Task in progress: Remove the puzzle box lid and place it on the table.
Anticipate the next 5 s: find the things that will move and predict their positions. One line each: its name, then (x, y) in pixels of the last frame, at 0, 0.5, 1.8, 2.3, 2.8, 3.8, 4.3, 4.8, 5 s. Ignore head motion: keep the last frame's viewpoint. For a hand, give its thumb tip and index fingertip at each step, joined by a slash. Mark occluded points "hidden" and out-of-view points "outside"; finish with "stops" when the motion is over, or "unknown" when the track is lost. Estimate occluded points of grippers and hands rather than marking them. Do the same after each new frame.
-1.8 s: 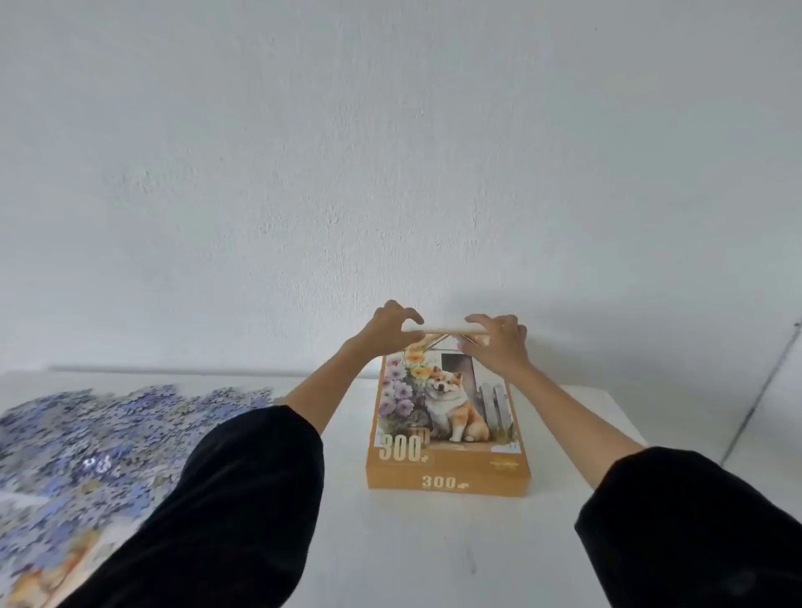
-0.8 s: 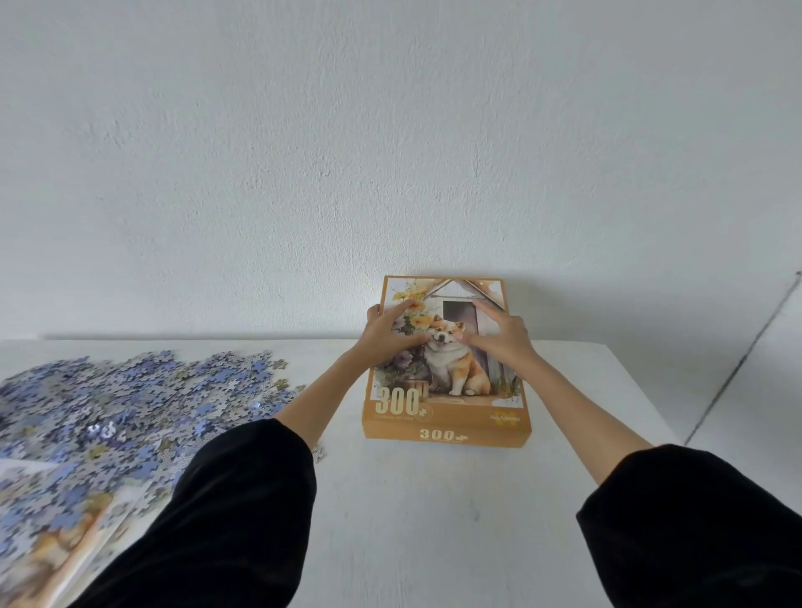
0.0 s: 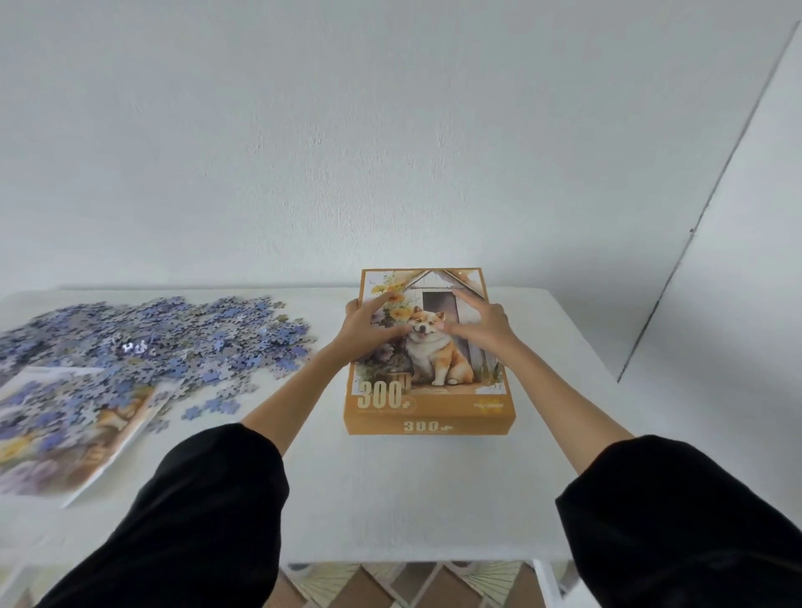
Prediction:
orange puzzle box lid with dog picture: (427, 343) (426, 393) (440, 342) (496, 304) (535, 286) (525, 296) stops
white puzzle box bottom: hidden hidden (416, 414) (416, 414) (416, 414) (416, 414) (416, 414) (423, 398) (424, 377)
left hand: (411, 326)/(395, 291) (410, 375)/(389, 331) (403, 330)/(389, 295) (463, 288)/(449, 263) (507, 275)/(495, 259) (495, 282)/(486, 269) (421, 321)/(418, 297) (377, 393)/(376, 369) (378, 366)/(379, 345)
right hand: (436, 322)/(453, 286) (435, 371)/(454, 329) (470, 337)/(480, 302) (521, 296)/(528, 271) (555, 277)/(557, 262) (534, 283)/(533, 264) (465, 324)/(463, 300) (464, 389)/(464, 365) (463, 364)/(464, 343)

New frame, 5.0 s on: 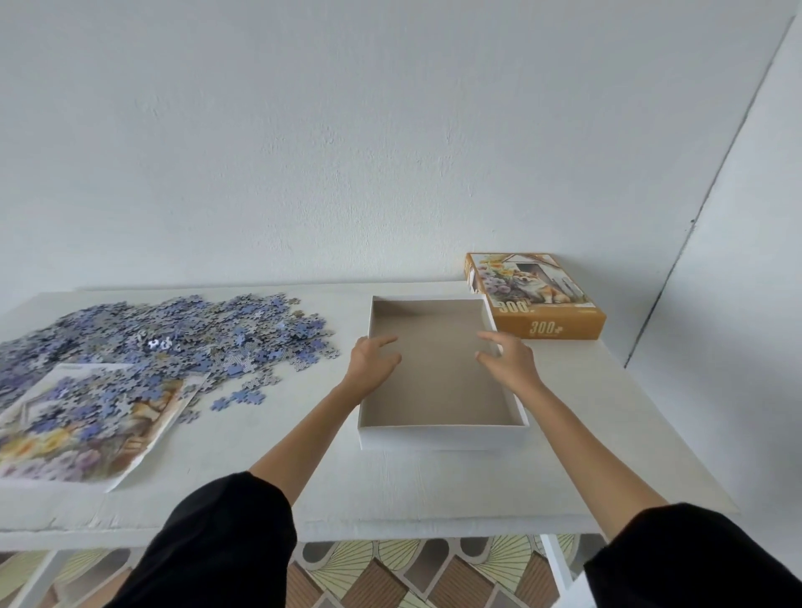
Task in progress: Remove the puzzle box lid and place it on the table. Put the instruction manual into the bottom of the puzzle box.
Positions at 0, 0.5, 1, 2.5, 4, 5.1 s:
white puzzle box bottom: (437, 367) (427, 295) (425, 308) stops
instruction sheet with dog picture: (85, 422) (85, 422) (85, 422) (85, 422) (96, 351) (121, 281)
left hand: (396, 357)/(396, 338) (396, 276)/(396, 266) (398, 289)/(398, 282) (156, 321)/(155, 306) (59, 353)/outside (101, 306)/(77, 257)
right hand: (477, 354)/(476, 333) (454, 280)/(451, 269) (448, 291)/(447, 277) (213, 313)/(204, 296) (94, 290)/(71, 271) (184, 285)/(152, 258)

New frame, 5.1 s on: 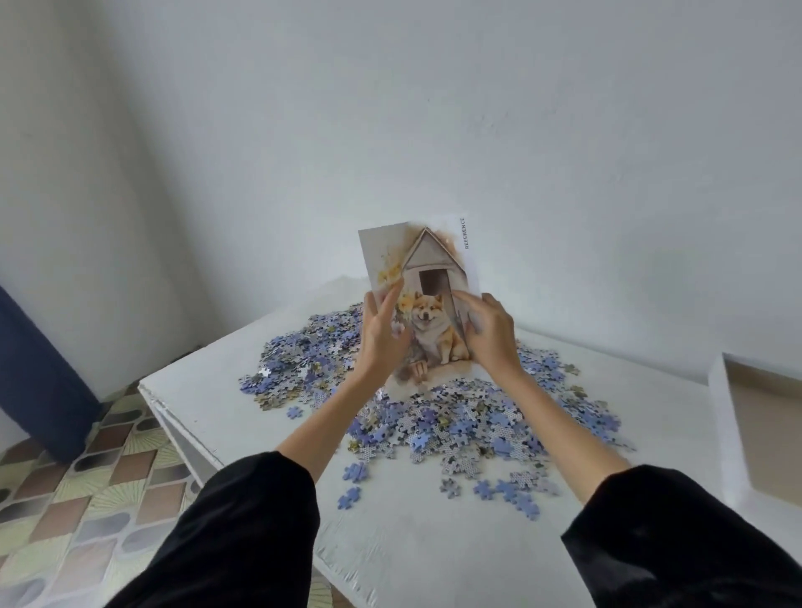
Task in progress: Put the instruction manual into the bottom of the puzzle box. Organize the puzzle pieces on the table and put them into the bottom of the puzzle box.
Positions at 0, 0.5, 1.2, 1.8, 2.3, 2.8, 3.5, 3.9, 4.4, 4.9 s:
instruction sheet with dog picture: (422, 305) (640, 297) outside outside outside outside outside outside stops
pile of blue puzzle pieces: (432, 401) (432, 401) (432, 401) (432, 401) (432, 401) (432, 401) (432, 401) (432, 401) (432, 401) (372, 367)
left hand: (401, 327)/(400, 276) (601, 308)/(601, 252) outside/(783, 404) (785, 447)/(751, 415) (789, 424)/(780, 405) (782, 428)/(762, 406) (780, 418)/(768, 405) (752, 372)/(764, 362) (559, 352)/(570, 345) (432, 361)/(441, 356)
right hand: (477, 327)/(457, 290) (689, 327)/(685, 277) outside outside outside outside outside outside (629, 371)/(623, 350) (590, 408)/(590, 403)

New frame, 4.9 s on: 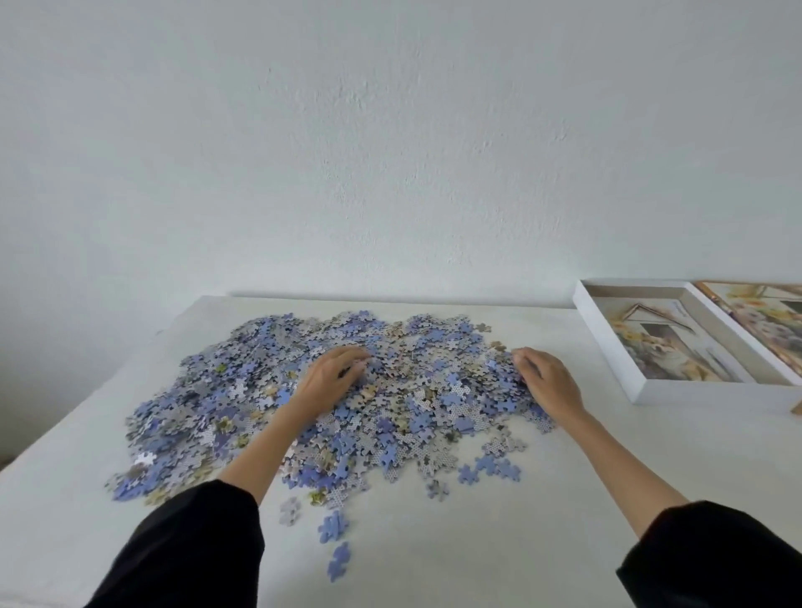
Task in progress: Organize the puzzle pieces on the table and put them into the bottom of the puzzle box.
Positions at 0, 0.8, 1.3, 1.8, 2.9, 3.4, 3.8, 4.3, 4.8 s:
pile of blue puzzle pieces: (332, 401) (333, 401) (316, 401) (324, 397) (337, 398) (327, 393) (311, 392) (311, 392) (319, 392)
left hand: (361, 363)/(366, 354) (376, 363)/(380, 350) (371, 365)/(380, 351) (357, 352)/(365, 341) (340, 334)/(350, 326) (248, 313)/(258, 310) (192, 332)/(214, 330) (223, 308)/(236, 310) (264, 304)/(283, 309)
right hand: (518, 357)/(511, 353) (518, 356)/(505, 352) (468, 378)/(463, 371) (472, 328)/(473, 324) (442, 323)/(432, 320) (369, 334)/(365, 323) (365, 342)/(361, 330) (381, 307)/(377, 303) (381, 316)/(379, 306)

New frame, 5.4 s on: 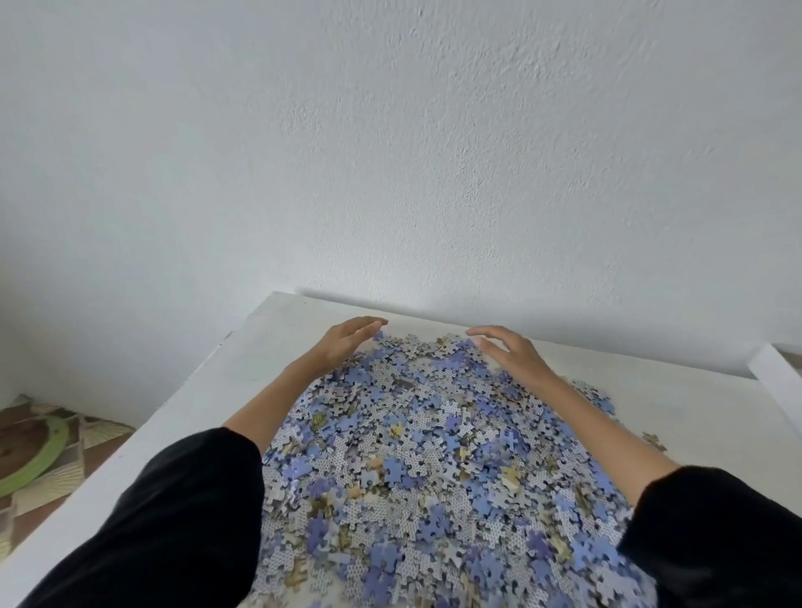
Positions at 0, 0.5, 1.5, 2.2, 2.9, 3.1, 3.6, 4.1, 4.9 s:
pile of blue puzzle pieces: (439, 474) (436, 470) (463, 502) (455, 509) (446, 497) (446, 497) (438, 512) (442, 501) (471, 505)
left hand: (385, 324)/(390, 324) (412, 338)/(421, 340) (444, 361)/(444, 359) (384, 368)/(385, 347) (512, 452)/(509, 408) (511, 450)/(507, 408) (510, 449)/(508, 409) (499, 439)/(505, 410) (165, 478)/(183, 454)
right hand: (472, 340)/(463, 333) (432, 360)/(424, 343) (521, 391)/(507, 376) (609, 404)/(600, 381) outside/(763, 575) (679, 576)/(748, 562) outside/(581, 591) outside/(516, 550) (453, 477)/(468, 421)

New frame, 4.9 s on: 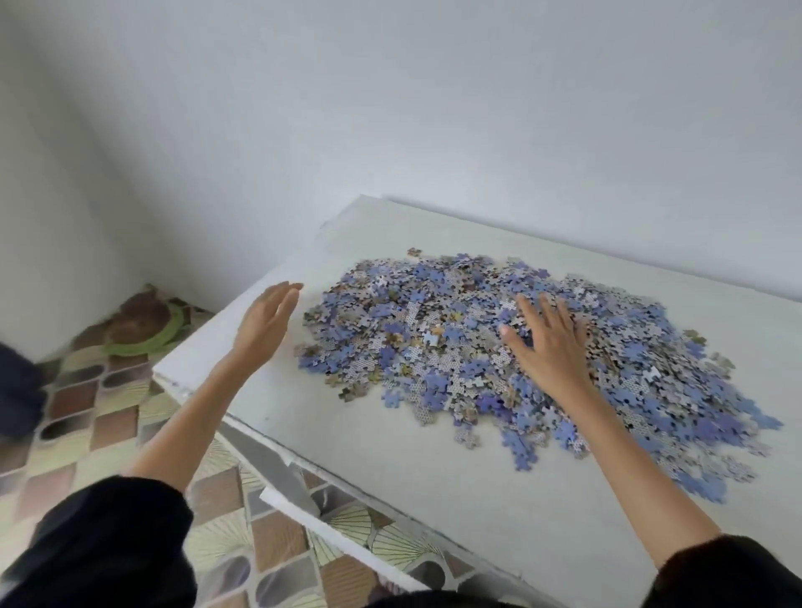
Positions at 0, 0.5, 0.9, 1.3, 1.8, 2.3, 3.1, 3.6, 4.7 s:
left hand: (295, 291)/(302, 285) (349, 315)/(330, 292) (420, 363)/(393, 290) (505, 441)/(511, 340) (467, 332)/(465, 298) (423, 299)/(422, 275) (388, 275)/(387, 265) (386, 266)/(385, 259) (484, 360)/(498, 296)
right hand: (503, 326)/(522, 291) (501, 330)/(519, 295) (505, 324)/(522, 295) (531, 344)/(529, 310) (531, 412)/(533, 343) (513, 410)/(525, 343) (649, 356)/(669, 335) (678, 362)/(706, 350) (510, 358)/(522, 300)

